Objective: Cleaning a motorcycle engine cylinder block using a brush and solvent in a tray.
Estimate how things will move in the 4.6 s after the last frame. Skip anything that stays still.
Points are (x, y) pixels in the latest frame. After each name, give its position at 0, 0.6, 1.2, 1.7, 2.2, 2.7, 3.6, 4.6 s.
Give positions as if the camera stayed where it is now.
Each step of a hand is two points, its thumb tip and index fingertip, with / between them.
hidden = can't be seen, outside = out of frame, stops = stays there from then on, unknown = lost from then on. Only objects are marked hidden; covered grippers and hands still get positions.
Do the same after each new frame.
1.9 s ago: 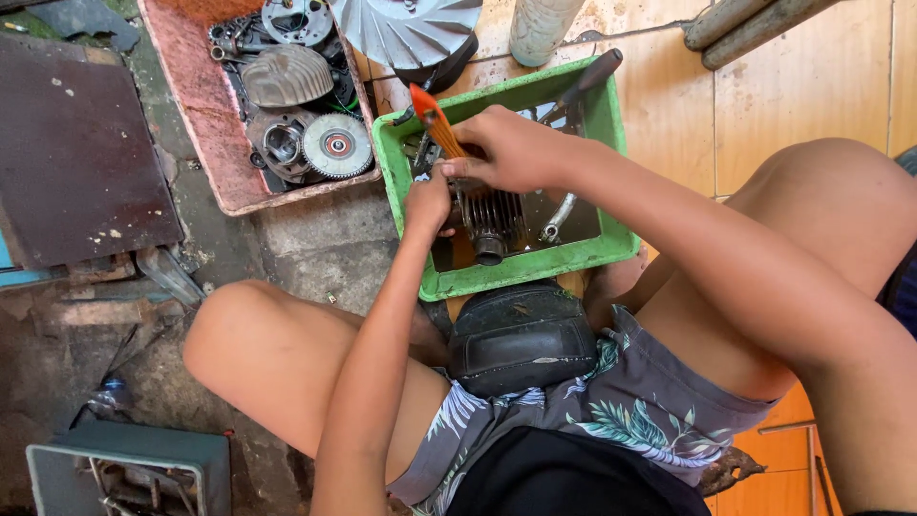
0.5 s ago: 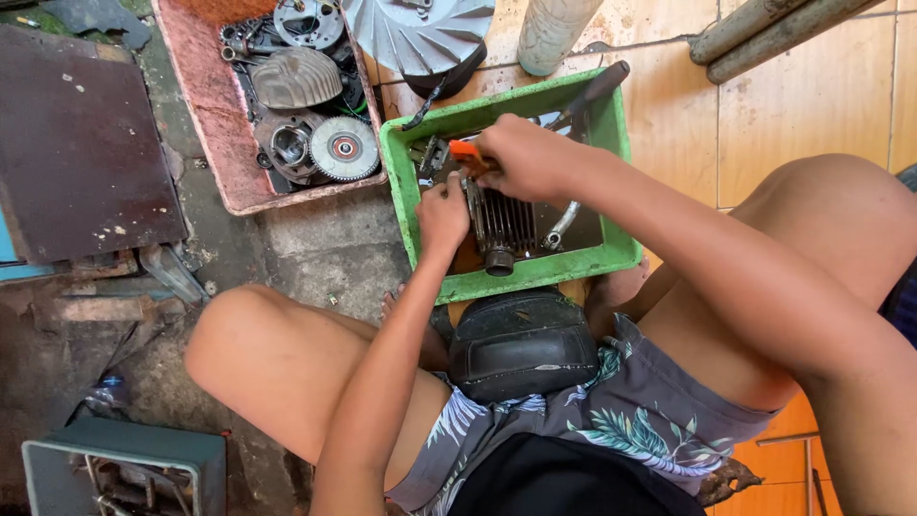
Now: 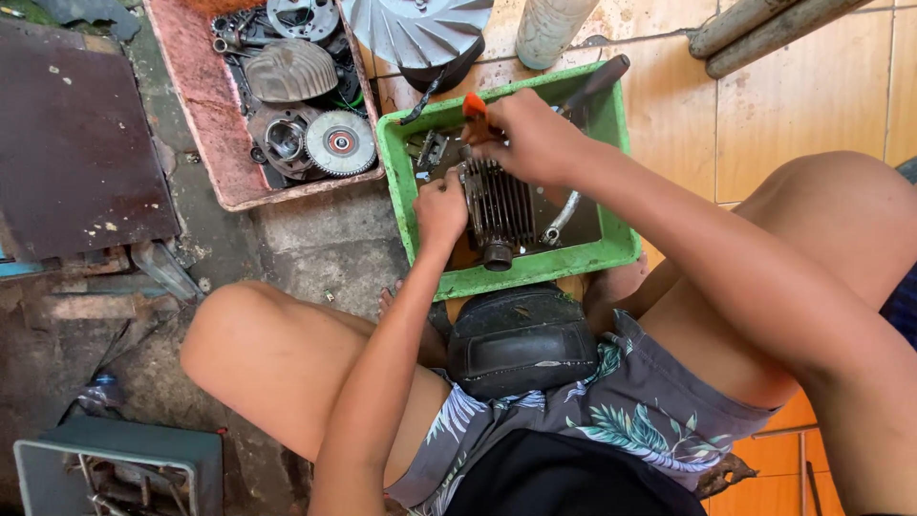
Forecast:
orange-handled paintbrush: (477, 130) (473, 162) (469, 153) (460, 173) (466, 142) (477, 173) (474, 130) (466, 166)
right hand: (469, 152)/(494, 145) (465, 198)/(500, 190) (466, 197)/(493, 187) (457, 197)/(474, 190) (458, 181)/(472, 173) (487, 185)/(486, 174) (462, 166)/(488, 162) (465, 200)/(487, 189)

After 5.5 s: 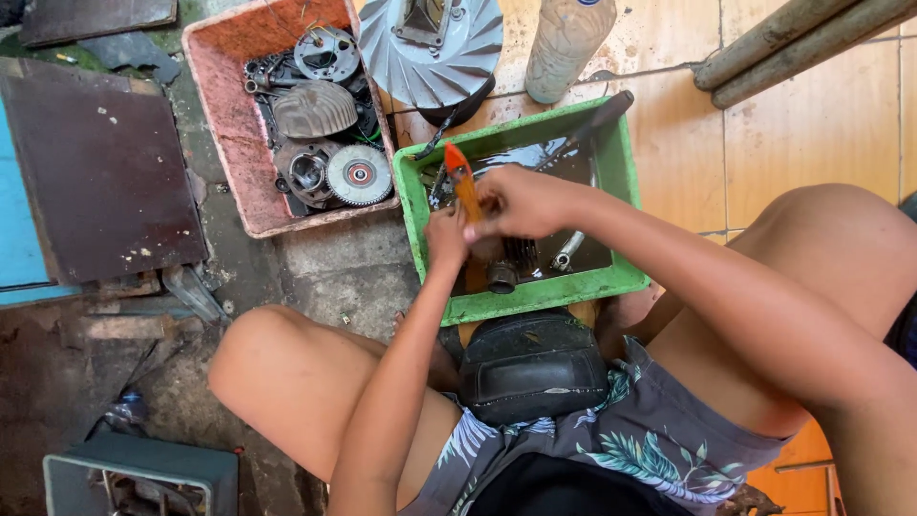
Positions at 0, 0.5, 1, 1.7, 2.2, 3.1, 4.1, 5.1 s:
orange-handled paintbrush: (468, 196) (471, 187) (472, 185) (474, 158) (477, 167) (516, 166) (530, 230) (556, 253)
finned engine cylinder block: (503, 251) (504, 244) (503, 241) (502, 230) (504, 235) (501, 227) (493, 219) (497, 220)
left hand: (466, 203)/(475, 223) (465, 198)/(474, 221) (463, 205)/(471, 220) (463, 200)/(474, 220) (464, 202)/(474, 221) (456, 207)/(470, 220) (455, 211)/(456, 222) (455, 209)/(459, 221)
right hand: (454, 240)/(486, 233) (468, 221)/(496, 207) (461, 207)/(479, 210) (460, 177)/(487, 175) (455, 190)/(507, 183) (504, 185)/(521, 186) (516, 254)/(529, 254) (541, 272)/(538, 280)

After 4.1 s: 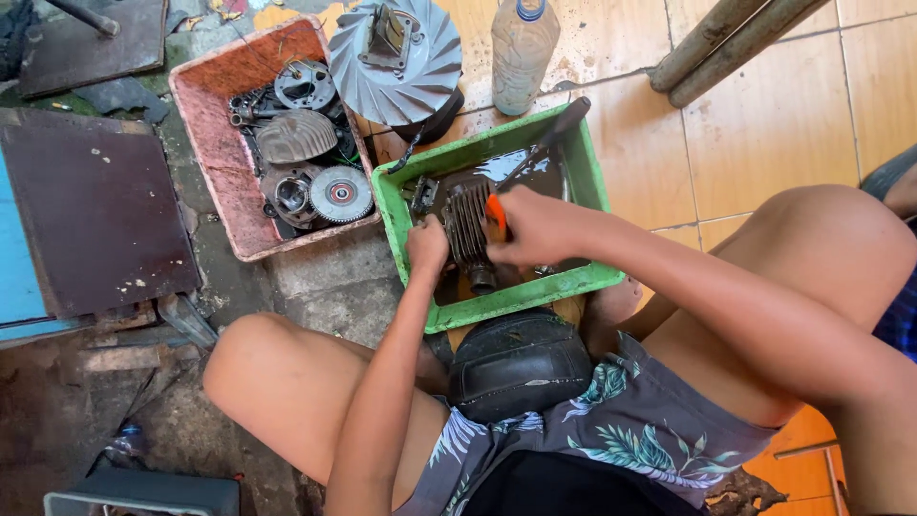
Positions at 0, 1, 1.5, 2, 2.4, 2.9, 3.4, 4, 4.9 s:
orange-handled paintbrush: (496, 226) (520, 245) (514, 191) (497, 179) (489, 179) (495, 162) (541, 159) (552, 156) (505, 183)
right hand: (483, 249)/(497, 249) (507, 264)/(505, 272) (498, 205)/(495, 202) (482, 187)/(483, 190) (466, 198)/(483, 197) (482, 172)/(485, 180) (529, 145)/(540, 156) (532, 159)/(537, 155) (487, 207)/(489, 205)

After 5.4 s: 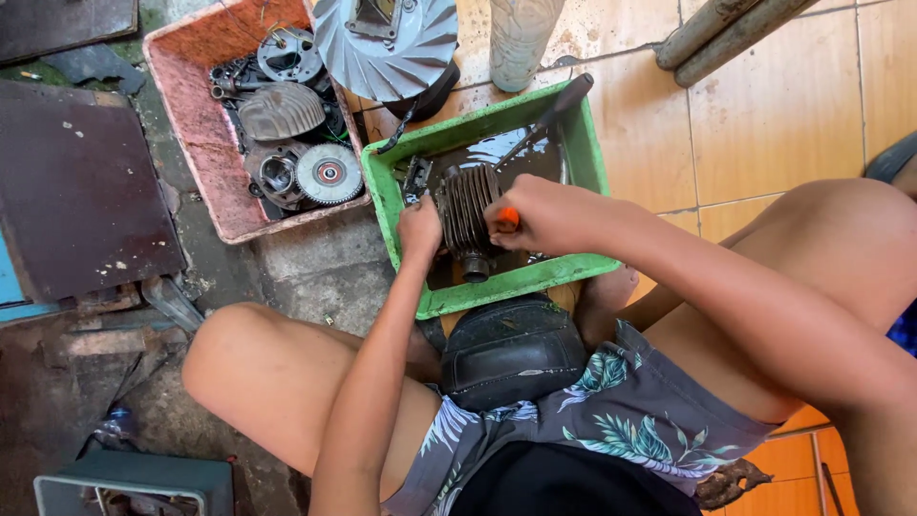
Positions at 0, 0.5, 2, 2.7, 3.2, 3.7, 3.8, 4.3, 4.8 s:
orange-handled paintbrush: (506, 224) (517, 297) (523, 310) (518, 288) (521, 293) (528, 286) (528, 270) (517, 299) (517, 271)
right hand: (497, 241)/(504, 240) (524, 295)/(515, 300) (529, 322)/(517, 312) (530, 299)/(514, 292) (525, 312)/(517, 300) (533, 298)/(523, 290) (526, 276)/(518, 266) (521, 308)/(513, 304) (516, 275)/(509, 277)

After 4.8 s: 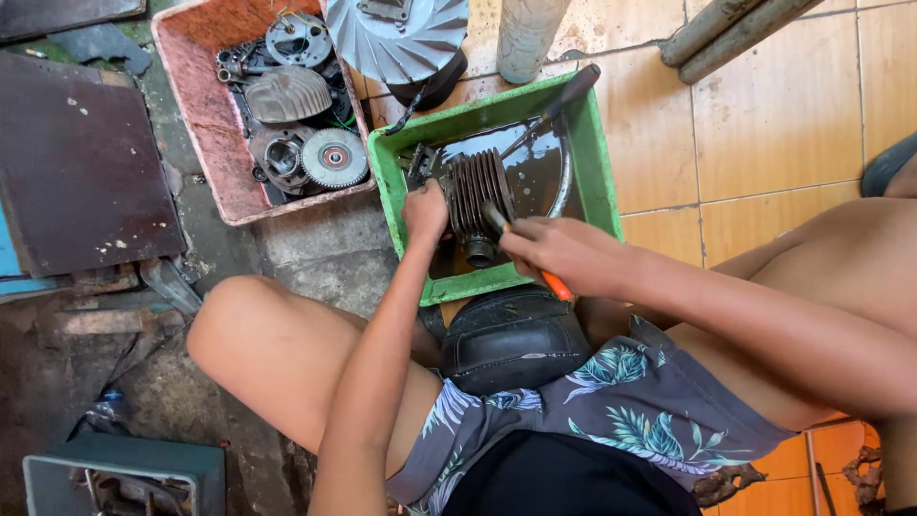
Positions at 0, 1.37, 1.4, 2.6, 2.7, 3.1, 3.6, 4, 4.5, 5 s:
orange-handled paintbrush: (524, 251) (533, 201) (536, 207) (534, 173) (532, 194) (532, 235) (533, 230) (529, 266) stops
right hand: (523, 255)/(517, 257) (516, 219)/(522, 220) (517, 227)/(524, 230) (513, 180)/(516, 181) (516, 208)/(515, 212) (514, 247)/(521, 243) (521, 235)/(523, 235) (527, 273)/(524, 274) (537, 285)/(537, 284) (531, 273)/(530, 279)

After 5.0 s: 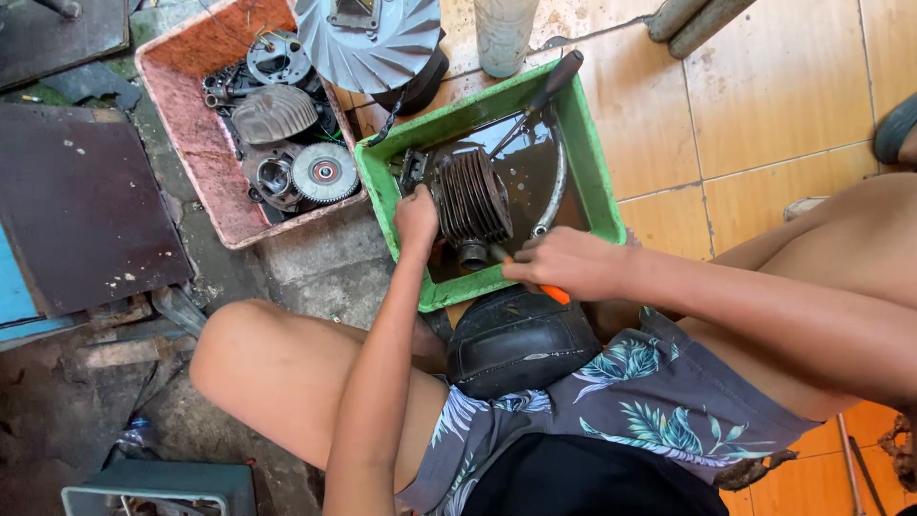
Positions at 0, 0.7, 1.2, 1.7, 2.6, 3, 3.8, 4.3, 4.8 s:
orange-handled paintbrush: (526, 272) (512, 261) (502, 258) (482, 246) (493, 225) (482, 255) (476, 246) (459, 232) (436, 258)
finned engine cylinder block: (470, 199) (471, 198) (470, 196) (469, 195) (466, 202) (471, 194) (470, 189) (471, 185) (465, 179)
right hand: (527, 273)/(526, 279) (518, 258)/(519, 274) (494, 258)/(506, 267) (482, 247)/(484, 252) (493, 227)/(475, 213) (468, 265)/(470, 262) (478, 246)/(480, 247) (455, 246)/(477, 237) (427, 261)/(442, 255)

